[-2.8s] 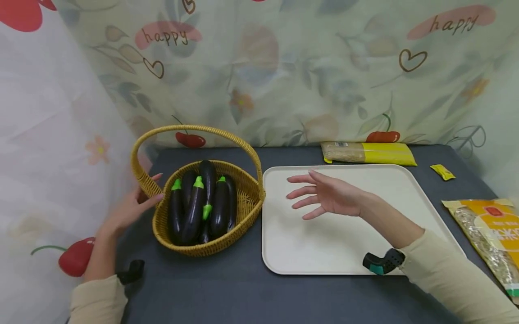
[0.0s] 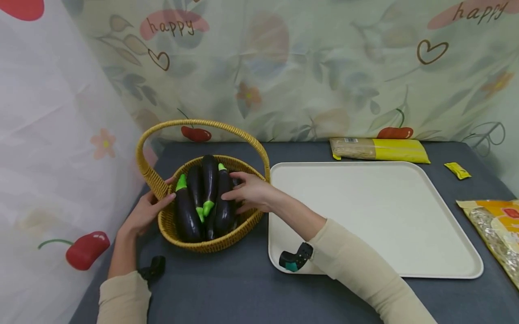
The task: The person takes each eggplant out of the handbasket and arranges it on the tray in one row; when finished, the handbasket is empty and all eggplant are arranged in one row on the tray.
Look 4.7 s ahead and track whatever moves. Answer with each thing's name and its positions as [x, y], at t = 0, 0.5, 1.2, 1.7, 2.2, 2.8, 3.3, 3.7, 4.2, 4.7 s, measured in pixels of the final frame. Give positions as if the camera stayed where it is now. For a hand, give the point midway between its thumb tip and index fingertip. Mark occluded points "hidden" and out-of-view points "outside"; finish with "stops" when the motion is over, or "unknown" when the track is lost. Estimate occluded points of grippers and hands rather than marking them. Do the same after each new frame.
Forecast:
dark eggplant with green stem: [225, 200] [232, 212] [281, 195] [295, 177] [285, 198] [280, 201] [279, 203] [274, 200] stops
right hand: [227, 184] [235, 196] [280, 179] [296, 165] [284, 184] [279, 189] [280, 188] [289, 178] [297, 165] [271, 182]

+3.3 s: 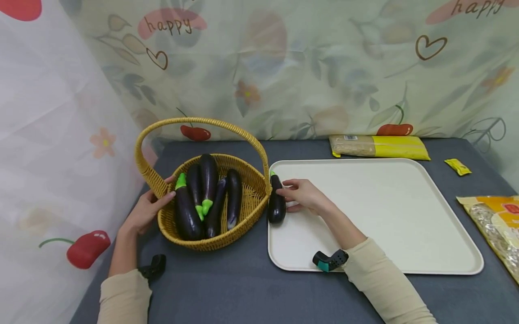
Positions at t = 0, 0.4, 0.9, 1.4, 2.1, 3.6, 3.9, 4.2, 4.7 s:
plump dark eggplant with green stem: [187, 209] [187, 209] [187, 209] [187, 209] [187, 209] [186, 208] [191, 199] [202, 193] [236, 204]
right hand: [280, 186] [288, 176] [296, 162] [270, 179] [214, 197] [192, 206] [200, 196] [211, 189] [246, 202]

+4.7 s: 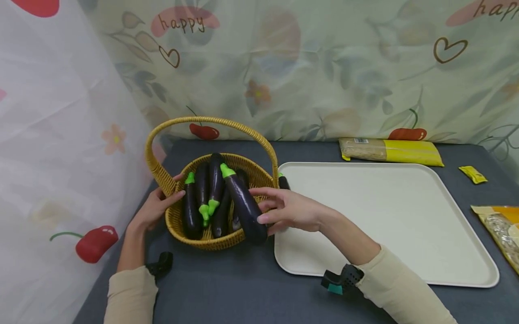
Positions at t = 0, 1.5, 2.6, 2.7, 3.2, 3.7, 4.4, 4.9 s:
plump dark eggplant with green stem: [244, 205] [301, 202] [303, 200] [304, 200] [302, 201] [300, 196] stops
right hand: [255, 203] [304, 198] [305, 191] [303, 191] [302, 191] [307, 178] [252, 192] [232, 181]

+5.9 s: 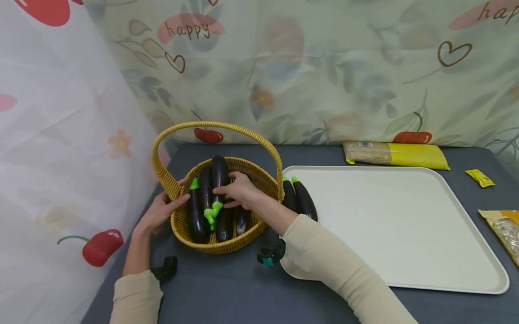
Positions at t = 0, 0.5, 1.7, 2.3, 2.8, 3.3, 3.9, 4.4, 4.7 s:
long dark eggplant with green stem: [220, 184] [229, 189] [328, 209] [322, 198] [319, 199] [318, 193] stops
right hand: [223, 180] [235, 185] [331, 208] [324, 197] [321, 195] [328, 186] [308, 191] [267, 202] [248, 198]

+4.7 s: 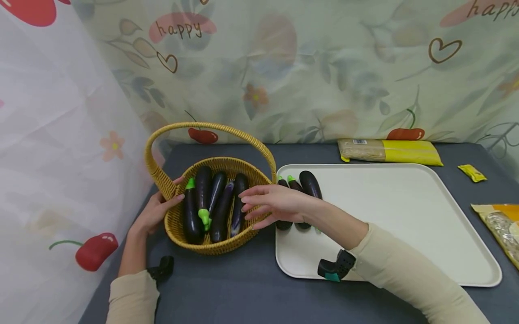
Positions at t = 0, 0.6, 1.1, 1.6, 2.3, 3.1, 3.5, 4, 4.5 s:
slim dark eggplant with purple stem: [240, 202] [240, 202] [240, 202] [236, 203] [234, 204] [234, 191] [227, 193] [234, 208] [261, 230]
right hand: [244, 198] [235, 183] [237, 182] [240, 187] [240, 191] [237, 183] [230, 182] [238, 197] [262, 215]

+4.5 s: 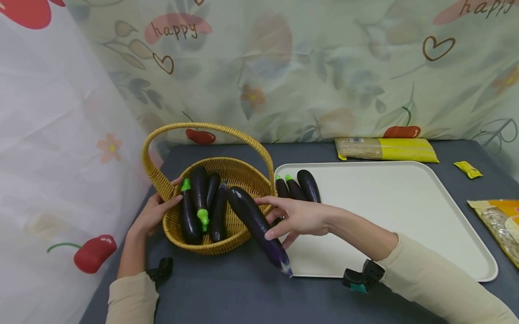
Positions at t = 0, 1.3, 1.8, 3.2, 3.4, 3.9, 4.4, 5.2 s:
slim dark eggplant with purple stem: [259, 229] [331, 194] [326, 196] [326, 196] [326, 196] [325, 191] stops
right hand: [260, 215] [330, 187] [326, 187] [325, 182] [326, 181] [330, 171] [309, 184] [250, 201]

